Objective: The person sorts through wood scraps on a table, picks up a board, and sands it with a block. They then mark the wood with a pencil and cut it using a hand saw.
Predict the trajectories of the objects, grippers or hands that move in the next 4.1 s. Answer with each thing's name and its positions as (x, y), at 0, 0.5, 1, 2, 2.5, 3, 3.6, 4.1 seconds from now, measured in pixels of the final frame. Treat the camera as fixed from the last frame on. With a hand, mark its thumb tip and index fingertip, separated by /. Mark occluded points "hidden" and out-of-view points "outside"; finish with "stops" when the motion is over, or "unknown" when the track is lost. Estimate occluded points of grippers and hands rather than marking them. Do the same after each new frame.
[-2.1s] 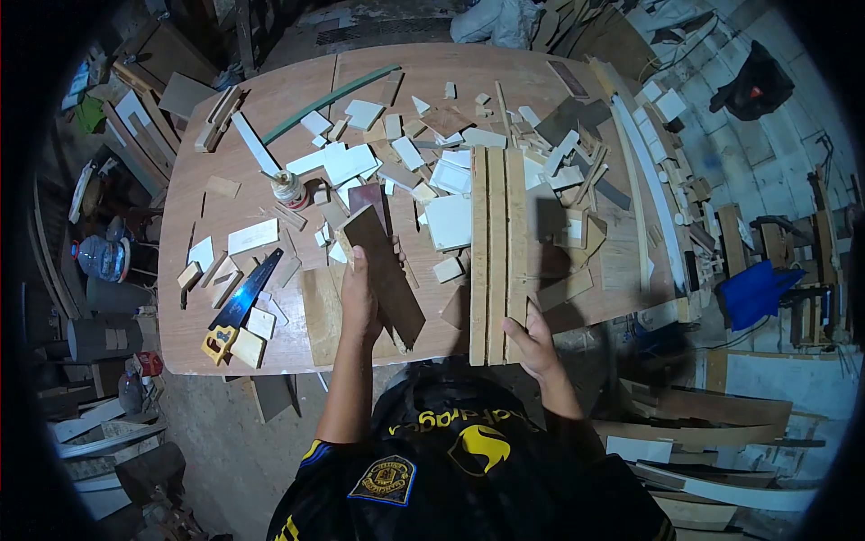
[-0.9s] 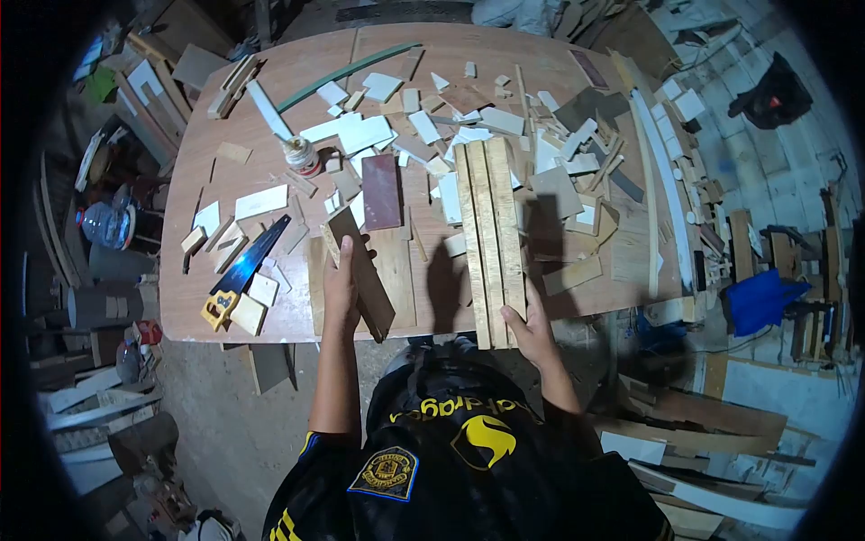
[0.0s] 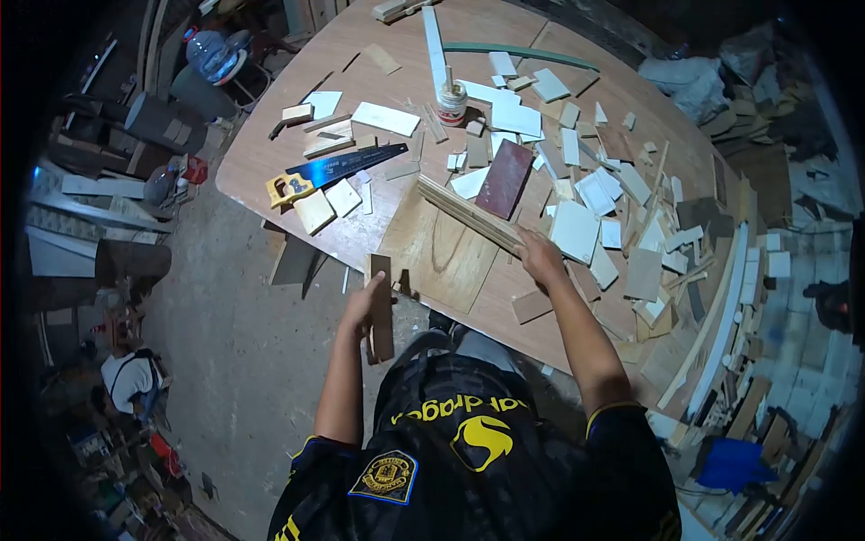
long grooved light wooden board: (472, 216) (484, 205) (480, 207) (455, 215) (433, 214) (432, 219) (420, 227) (419, 231)
short brown wooden block: (380, 308) (408, 308) (404, 298) (368, 315) (358, 313) (345, 288) (354, 281) (353, 279)
left hand: (382, 270)/(389, 282) (391, 271)/(404, 279) (385, 261)/(400, 271) (349, 284)/(368, 288) (346, 281)/(362, 288) (334, 257)/(354, 266) (356, 251)/(362, 262) (358, 251)/(362, 262)
right hand: (518, 247)/(516, 224) (519, 236)/(521, 213) (516, 235)/(519, 213) (499, 239)/(497, 217) (481, 239)/(476, 217) (473, 243)/(470, 218) (457, 246)/(453, 221) (436, 257)/(444, 219)

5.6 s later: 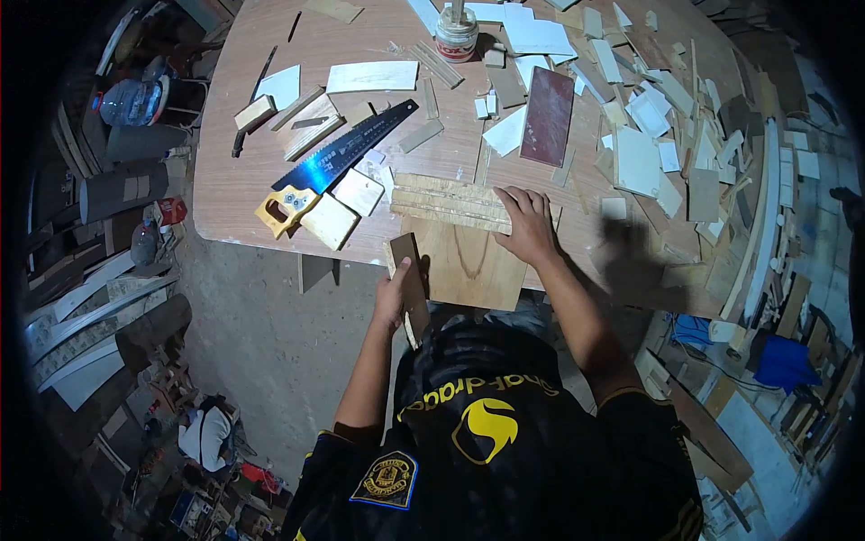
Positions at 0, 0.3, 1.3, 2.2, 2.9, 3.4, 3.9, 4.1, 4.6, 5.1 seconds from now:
short brown wooden block: (408, 287) (408, 285) (408, 280) (407, 279) (380, 210) (381, 210) (377, 217) (378, 216) (378, 217) (381, 224)
left hand: (405, 259)/(414, 264) (406, 257)/(416, 263) (408, 256)/(417, 263) (405, 254)/(415, 262) (366, 184)/(385, 191) (369, 185)/(386, 191) (359, 194)/(376, 198) (361, 193)/(378, 197) (359, 194)/(371, 197) (357, 200)/(380, 197)

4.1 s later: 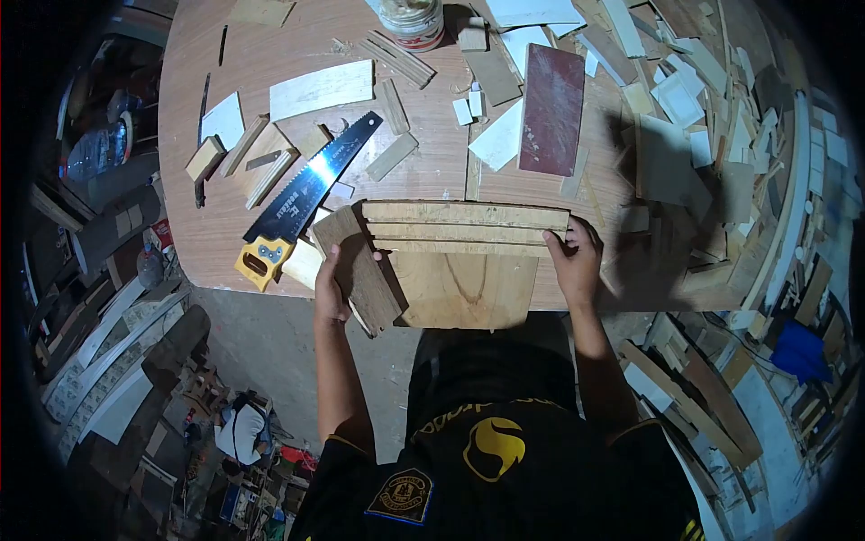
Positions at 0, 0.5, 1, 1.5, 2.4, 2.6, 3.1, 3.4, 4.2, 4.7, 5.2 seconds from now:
long grooved light wooden board: (466, 227) (467, 227) (465, 226) (460, 229) (632, 312) (672, 336) (747, 298) (725, 289) (695, 317) (657, 343) (529, 351)
short brown wooden block: (357, 269) (357, 268) (358, 290) (354, 311) (500, 235) (528, 254) (581, 215) (583, 215) (602, 212) (612, 210) (612, 210)
left hand: (332, 244)/(355, 236) (331, 244)/(348, 236) (327, 268)/(355, 246) (325, 291)/(347, 266) (473, 220)/(485, 218) (532, 226)/(538, 219) (567, 215)/(566, 215) (572, 216)/(568, 218) (663, 338)/(659, 290) (646, 348)/(621, 295) (519, 364)/(513, 326)
right hand: (548, 234)/(565, 217) (546, 235)/(574, 212) (466, 260)/(451, 204) (458, 254)/(443, 202) (610, 341)/(684, 304) (643, 360)/(717, 330) (715, 344)/(772, 312) (700, 336)/(752, 296) (712, 344)/(684, 303) (678, 367)/(648, 315) (544, 395)/(574, 340)

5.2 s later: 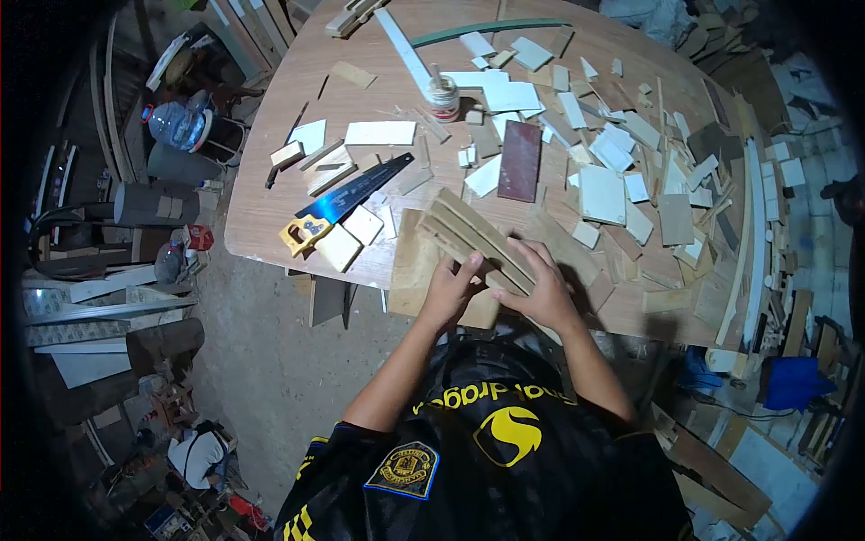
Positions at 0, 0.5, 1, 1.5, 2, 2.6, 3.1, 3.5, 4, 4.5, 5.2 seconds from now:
long grooved light wooden board: (484, 250) (408, 252) (446, 219) (444, 220) (441, 224) (436, 241) (391, 257) (380, 233) (347, 295) (323, 362) (275, 349)
square plywood panel: (435, 269) (435, 269) (435, 269) (435, 269) (435, 269) (435, 269) (435, 269) (435, 269) (459, 254) (511, 212) (505, 199)
left hand: (476, 253)/(476, 246) (400, 240)/(408, 240) (377, 206)/(385, 213) (386, 211)/(393, 211) (374, 225)/(370, 205) (397, 245)/(389, 197) (376, 289)/(373, 237) (358, 284)/(343, 241) (328, 325)/(356, 312) (306, 385)/(339, 376) (274, 387)/(259, 346)
right hand: (497, 294)/(513, 240) (426, 294)/(435, 250) (494, 241)/(491, 225) (491, 238)/(482, 223) (482, 258)/(483, 213) (488, 273)/(492, 226) (444, 298)/(468, 250) (460, 324)/(455, 330) (477, 308)/(471, 308) (509, 257)/(505, 253) (307, 371)/(320, 305)

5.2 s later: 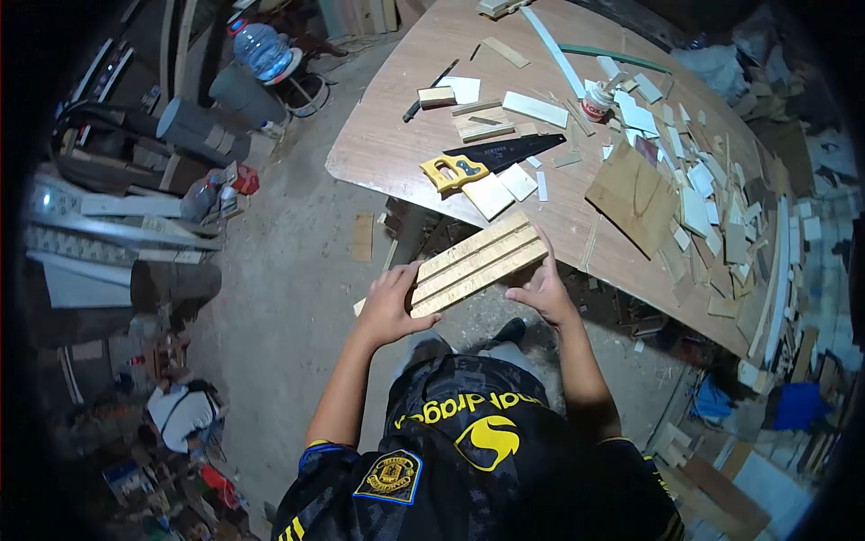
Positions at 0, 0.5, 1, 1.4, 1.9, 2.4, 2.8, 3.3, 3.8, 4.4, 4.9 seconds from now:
long grooved light wooden board: (457, 266) (367, 263) (369, 249) (376, 208) (403, 196) (382, 175) (381, 161) (396, 173) (388, 170) stops
left hand: (434, 317)/(421, 263) (323, 293)/(329, 238) (304, 252)/(304, 237) (320, 202)/(309, 195) (346, 151)/(346, 127) (337, 151)/(342, 117) (351, 143)/(362, 116) (357, 142)/(366, 119) (386, 85)/(392, 81) (465, 54)/(481, 57) (457, 52)/(462, 51)
right hand: (507, 295)/(534, 226) (407, 260)/(407, 240) (405, 246)/(410, 236) (410, 194)/(419, 182) (444, 190)/(452, 189) (393, 198)/(401, 200) (372, 183)/(391, 185) (401, 201)/(425, 207) (396, 193)/(409, 206) (383, 188)/(392, 216) (358, 194)/(368, 206)

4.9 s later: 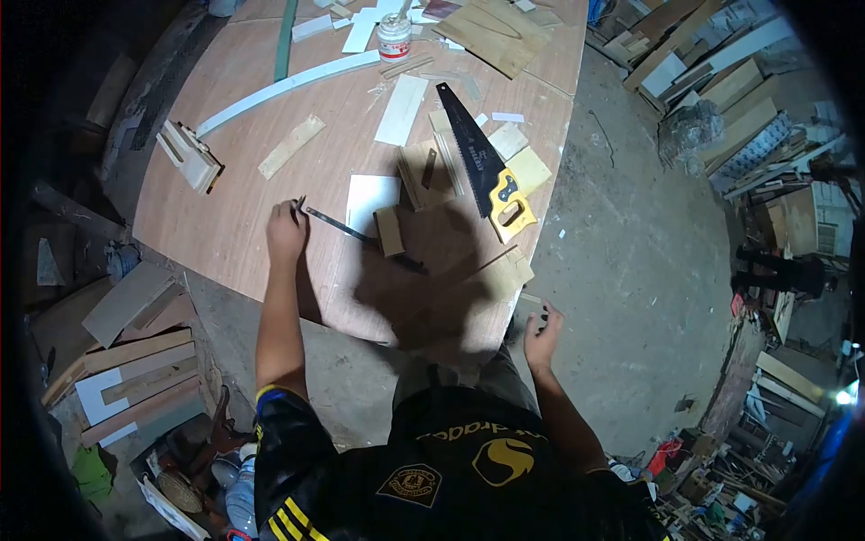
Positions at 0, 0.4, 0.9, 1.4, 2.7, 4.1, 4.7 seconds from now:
dark pencil: (300, 203) hidden hidden hidden (490, 300) (504, 315) (500, 320)
thin dark metal ruler strip: (365, 239) (365, 239) (362, 259) (381, 280) (396, 313) (382, 281) (381, 289)
left hand: (298, 212)/(294, 204) (335, 234)/(336, 217) (314, 259)/(317, 254) (329, 281)/(334, 276) (484, 313)/(490, 307) (360, 278)/(359, 256) (372, 296)/(369, 287)
right hand: (531, 316)/(546, 301) (477, 301)/(477, 284) (499, 320)/(500, 310) (490, 326)/(488, 316) (478, 337)/(478, 326) (484, 345)/(485, 328) (481, 347)/(481, 332)

